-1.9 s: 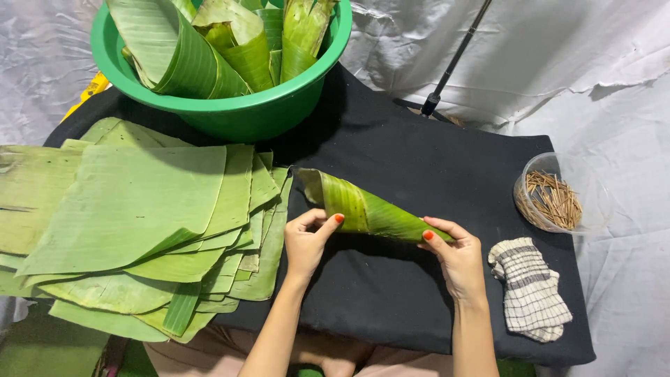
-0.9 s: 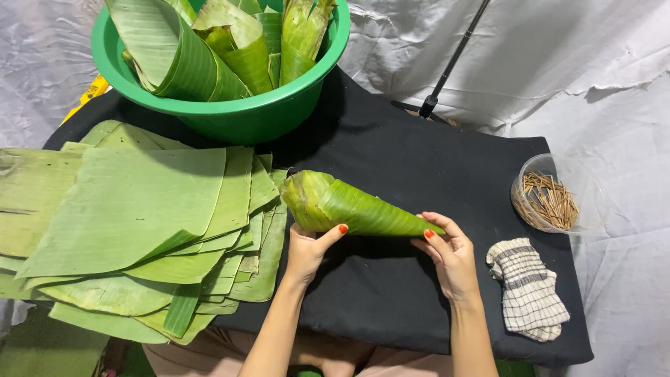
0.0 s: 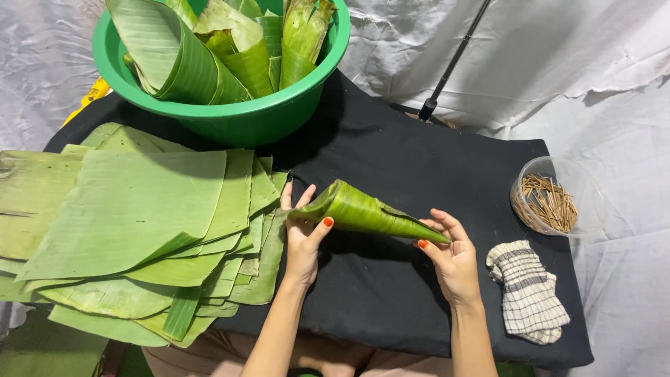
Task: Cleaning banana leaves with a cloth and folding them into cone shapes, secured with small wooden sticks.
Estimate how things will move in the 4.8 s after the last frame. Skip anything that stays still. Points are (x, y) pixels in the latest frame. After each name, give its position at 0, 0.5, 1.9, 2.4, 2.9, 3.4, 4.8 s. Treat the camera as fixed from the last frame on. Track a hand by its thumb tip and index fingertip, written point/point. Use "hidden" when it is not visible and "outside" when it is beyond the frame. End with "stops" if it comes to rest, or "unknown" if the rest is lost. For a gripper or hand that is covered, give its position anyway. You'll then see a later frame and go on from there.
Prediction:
banana leaf cone with brown edge: (361, 213) (350, 221) (353, 212) (349, 211) (348, 206) (335, 202) (118, 55)
left hand: (333, 219)/(287, 187) (329, 220)/(281, 193) (340, 230)/(289, 181) (339, 225)/(339, 215) (341, 229)/(329, 199) (339, 232)/(311, 193) (160, 138)/(100, 69)
right hand: (420, 240)/(431, 211) (407, 252)/(408, 239) (397, 255)/(397, 237) (399, 251)/(395, 235) (390, 261)/(390, 230) (385, 257)/(384, 219) (207, 162)/(193, 95)

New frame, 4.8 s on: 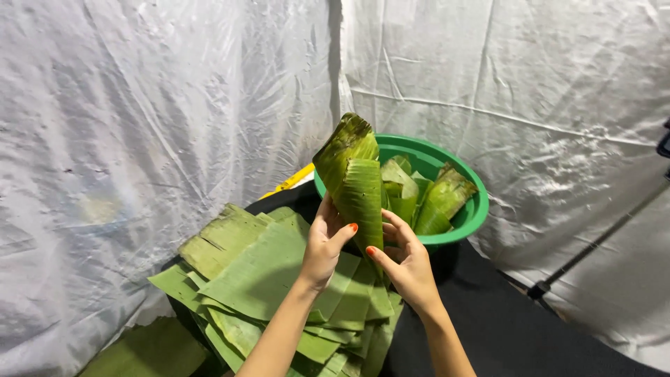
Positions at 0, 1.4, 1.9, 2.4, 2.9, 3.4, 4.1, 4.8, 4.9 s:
banana leaf cone with brown edge: (354, 180) (345, 154) (341, 164) stops
square banana leaf sheet: (274, 270) (274, 270) (274, 270) (274, 270) (282, 259) (284, 267) (285, 268) (329, 271) (363, 286)
left hand: (354, 230)/(341, 184) (352, 195)/(327, 157) (339, 196)/(330, 171) (244, 249)/(227, 230) (236, 261)/(226, 248) (230, 261)/(225, 259) (228, 263)/(226, 261) (264, 263)/(266, 263) (294, 272)/(294, 271)
right hand: (370, 254)/(378, 211) (352, 197)/(365, 159) (362, 192)/(373, 167) (322, 262)/(321, 243) (317, 283)/(323, 264) (329, 274)/(360, 260) (325, 279)/(358, 257) (381, 282)/(404, 258) (414, 303)/(440, 279)

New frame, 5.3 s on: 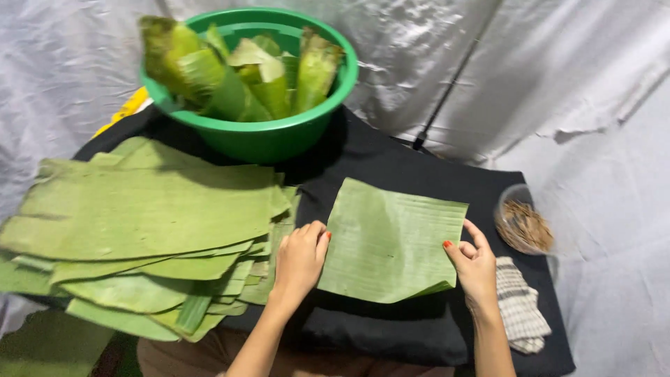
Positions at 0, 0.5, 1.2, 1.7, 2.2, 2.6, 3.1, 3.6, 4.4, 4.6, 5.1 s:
square banana leaf sheet: (392, 241) (399, 259) (386, 254) (395, 246) (401, 246) (402, 249) (391, 251) stops
white checkered cloth: (519, 306) (519, 306) (519, 306) (519, 306) (519, 306) (519, 306) (519, 306) (519, 306) (514, 307) (502, 276) (389, 255)
left hand: (326, 236)/(321, 239) (338, 256)/(336, 230) (371, 273)/(341, 236) (366, 257)/(347, 225) (354, 257)/(343, 228) (357, 264)/(344, 231) (347, 245)/(336, 216) (349, 244)/(336, 217) (347, 245)/(339, 218) (347, 245)/(338, 217) (340, 246)/(338, 216)
right hand: (448, 247)/(463, 222) (445, 269)/(471, 235) (390, 268)/(410, 240) (412, 243)/(424, 220) (359, 272)/(366, 242) (404, 264)/(413, 236) (381, 271)/(399, 241) (384, 270)/(401, 243) (482, 298)/(497, 268) (492, 283)/(499, 254) (357, 270)/(358, 240)

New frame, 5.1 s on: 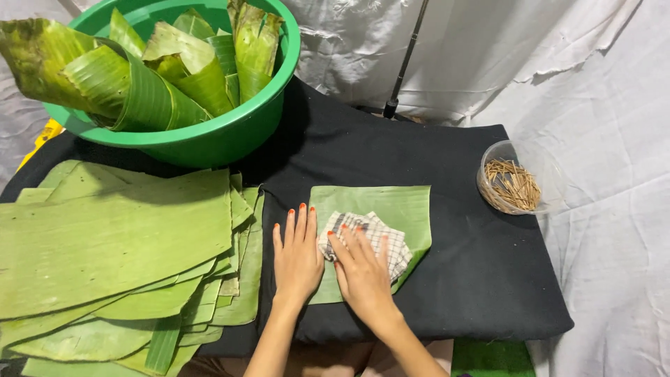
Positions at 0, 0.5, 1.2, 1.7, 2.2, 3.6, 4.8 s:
white checkered cloth: (368, 245) (341, 224) (392, 260) (405, 226) (348, 218) (348, 219) (408, 216)
right hand: (337, 266)/(333, 234) (348, 261)/(331, 225) (363, 272)/(366, 245) (380, 225)/(384, 202) (326, 228)/(319, 209) (324, 227)/(318, 208) (384, 211)/(381, 193)

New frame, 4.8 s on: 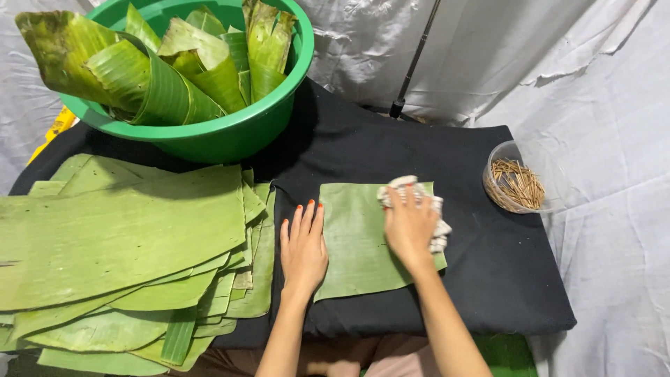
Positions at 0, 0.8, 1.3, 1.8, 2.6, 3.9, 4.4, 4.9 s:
square banana leaf sheet: (377, 238) (377, 238) (377, 238) (375, 238) (379, 231) (366, 251) stops
white checkered cloth: (415, 214) (392, 228) (465, 254) (478, 258) (478, 258) (469, 236) (346, 246) (417, 227)
left hand: (319, 234)/(321, 208) (316, 234)/(320, 208) (315, 234)/(312, 208) (320, 233)/(317, 208) (326, 228)/(327, 218) (320, 245)/(308, 219) (312, 248)/(305, 219) (313, 246)/(303, 219)
right hand: (390, 209)/(387, 191) (368, 233)/(359, 214) (441, 256)/(438, 233) (431, 236)/(433, 233) (438, 243)/(433, 232) (462, 250)/(466, 218) (327, 251)/(318, 225) (402, 227)/(402, 200)

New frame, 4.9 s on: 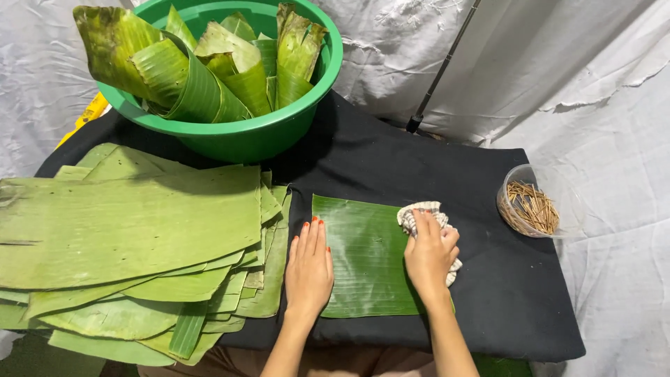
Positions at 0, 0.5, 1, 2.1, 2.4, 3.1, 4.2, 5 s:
white checkered cloth: (430, 240) (360, 231) (411, 264) (366, 254) (402, 243) (402, 240) (468, 261) (493, 273)
left hand: (326, 251)/(318, 224) (326, 252)/(318, 224) (327, 252)/(319, 224) (326, 254)/(319, 225) (327, 253)/(319, 226) (326, 254)/(320, 226) (328, 252)/(321, 225) (325, 239)/(313, 212)
right hand: (415, 239)/(417, 212) (346, 237)/(338, 210) (391, 269)/(392, 239) (347, 262)/(346, 232) (385, 245)/(387, 219) (382, 239)/(386, 213) (455, 264)/(447, 233) (430, 256)/(446, 233)

